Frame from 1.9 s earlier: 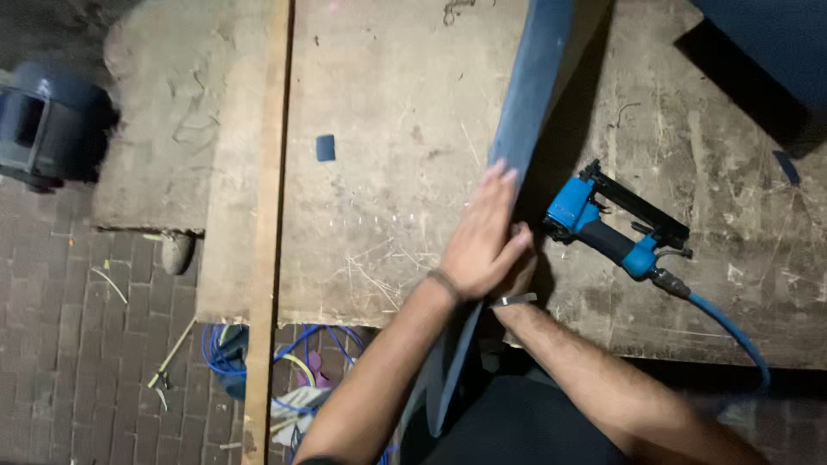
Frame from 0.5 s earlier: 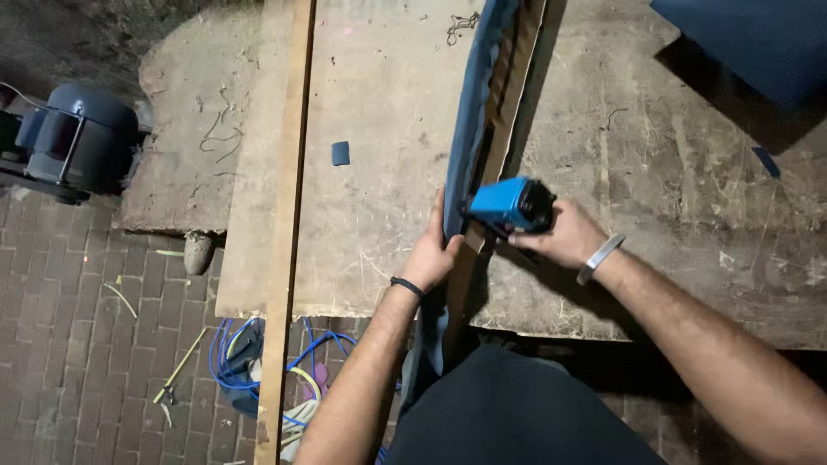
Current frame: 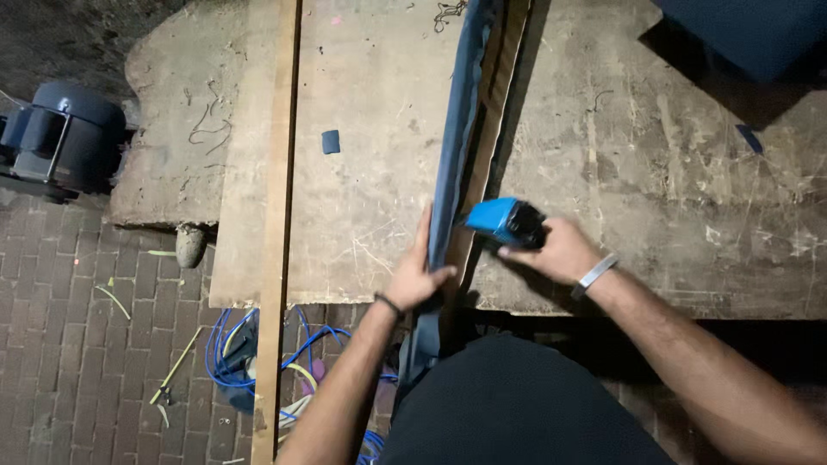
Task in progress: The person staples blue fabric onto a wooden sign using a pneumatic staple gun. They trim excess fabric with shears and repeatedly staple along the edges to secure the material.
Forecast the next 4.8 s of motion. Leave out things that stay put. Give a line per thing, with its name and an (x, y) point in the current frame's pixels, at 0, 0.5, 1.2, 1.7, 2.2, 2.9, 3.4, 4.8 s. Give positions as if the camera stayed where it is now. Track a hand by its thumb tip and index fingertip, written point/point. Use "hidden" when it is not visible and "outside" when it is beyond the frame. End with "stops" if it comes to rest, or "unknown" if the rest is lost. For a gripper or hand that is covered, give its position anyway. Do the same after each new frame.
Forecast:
long tapered blue fabric-covered board: (468, 116) (495, 142) (475, 145) (450, 162) (439, 164) (440, 151) (422, 154) (440, 169)
blue and black pneumatic staple gun: (509, 226) (578, 240) (578, 240) (578, 240) (548, 236) (456, 295) (449, 314) (449, 341)
left hand: (453, 271)/(424, 204) (458, 304)/(440, 258) (461, 302)/(444, 251) (421, 327)/(395, 277) (419, 328)/(389, 279) (421, 327)/(388, 271) (406, 370)/(388, 310) (413, 361)/(395, 313)
right hand: (510, 256)/(522, 245) (488, 265)/(477, 271) (480, 277)/(470, 293) (482, 283)/(498, 262) (541, 270)/(561, 232) (461, 331)/(471, 310) (447, 348)/(464, 331) (438, 367)/(445, 347)

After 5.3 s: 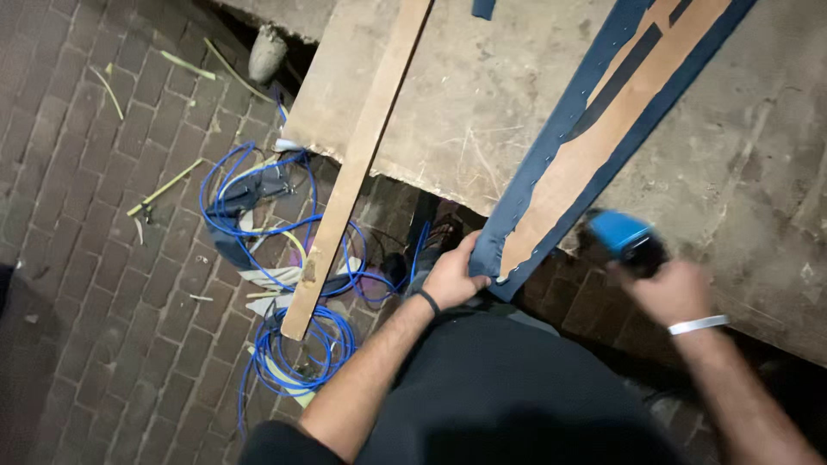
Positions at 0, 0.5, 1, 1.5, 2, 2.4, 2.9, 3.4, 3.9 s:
long tapered blue fabric-covered board: (631, 78) (638, 72) (627, 76) (630, 138) (644, 145) (658, 156) (731, 111) (757, 126) (714, 230)
blue and black pneumatic staple gun: (627, 243) (743, 244) (773, 250) (789, 264) (789, 264) (786, 275) outside outside outside
left hand: (488, 281)/(485, 230) (412, 279)/(430, 239) (443, 284)/(417, 200) (533, 312)/(497, 300) (648, 379)/(609, 368) (648, 330)/(634, 321) (750, 285)/outside outside outside
right hand: (614, 273)/(642, 271) (708, 256)/(753, 232) (727, 257)/(753, 239) (558, 303)/(546, 302) (685, 343)/(691, 335) (781, 313)/outside outside outside outside

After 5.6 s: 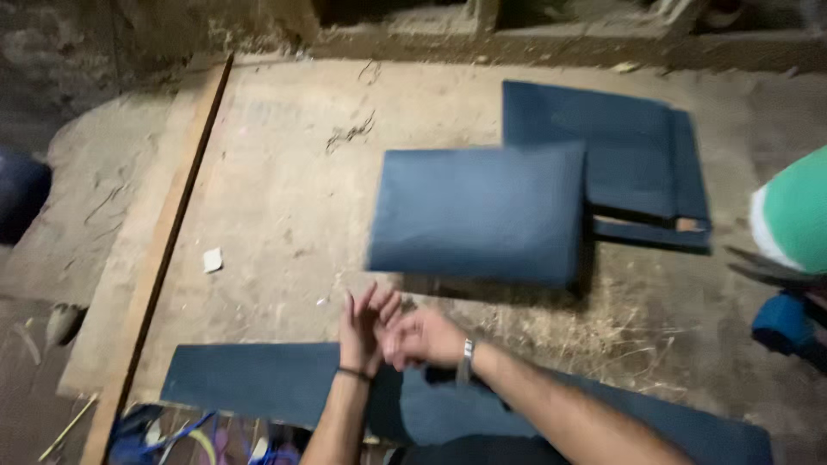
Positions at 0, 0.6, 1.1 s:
rectangular blue padded panel: (478, 216) (409, 211) (382, 241)
left hand: (357, 299)/(376, 287) (363, 242)/(347, 228) (349, 298)/(326, 270)
right hand: (410, 329)/(407, 326) (482, 255)/(509, 218) (447, 324)/(450, 311)

